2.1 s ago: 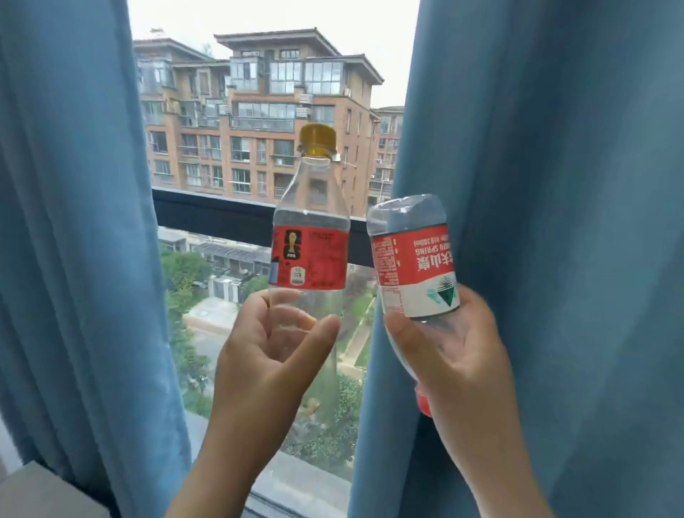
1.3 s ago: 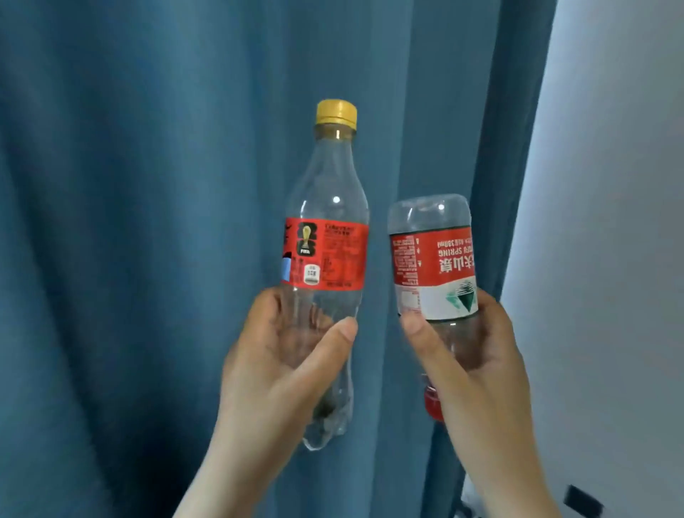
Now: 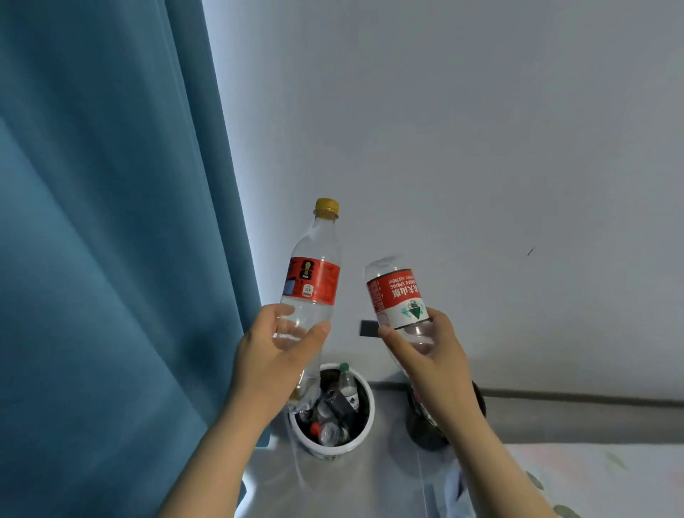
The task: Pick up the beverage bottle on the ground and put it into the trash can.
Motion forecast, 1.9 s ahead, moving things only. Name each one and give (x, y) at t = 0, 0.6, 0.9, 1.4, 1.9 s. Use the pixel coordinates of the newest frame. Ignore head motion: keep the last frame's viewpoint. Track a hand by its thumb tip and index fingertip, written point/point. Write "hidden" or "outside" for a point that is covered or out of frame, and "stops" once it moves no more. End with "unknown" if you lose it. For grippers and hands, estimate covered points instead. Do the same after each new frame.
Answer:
clear cola bottle with yellow cap and red label: (308, 308) (309, 403) (316, 415) stops
small water bottle with red cap and red-white label: (403, 311) (366, 403) (361, 412) (355, 419) (357, 419)
left hand: (329, 324)/(301, 310) (315, 411)/(301, 396) (322, 420)/(309, 405) stops
right hand: (383, 329)/(407, 311) (356, 409)/(368, 400) (352, 416)/(370, 405) (357, 419)/(368, 405) (358, 422)/(365, 408)

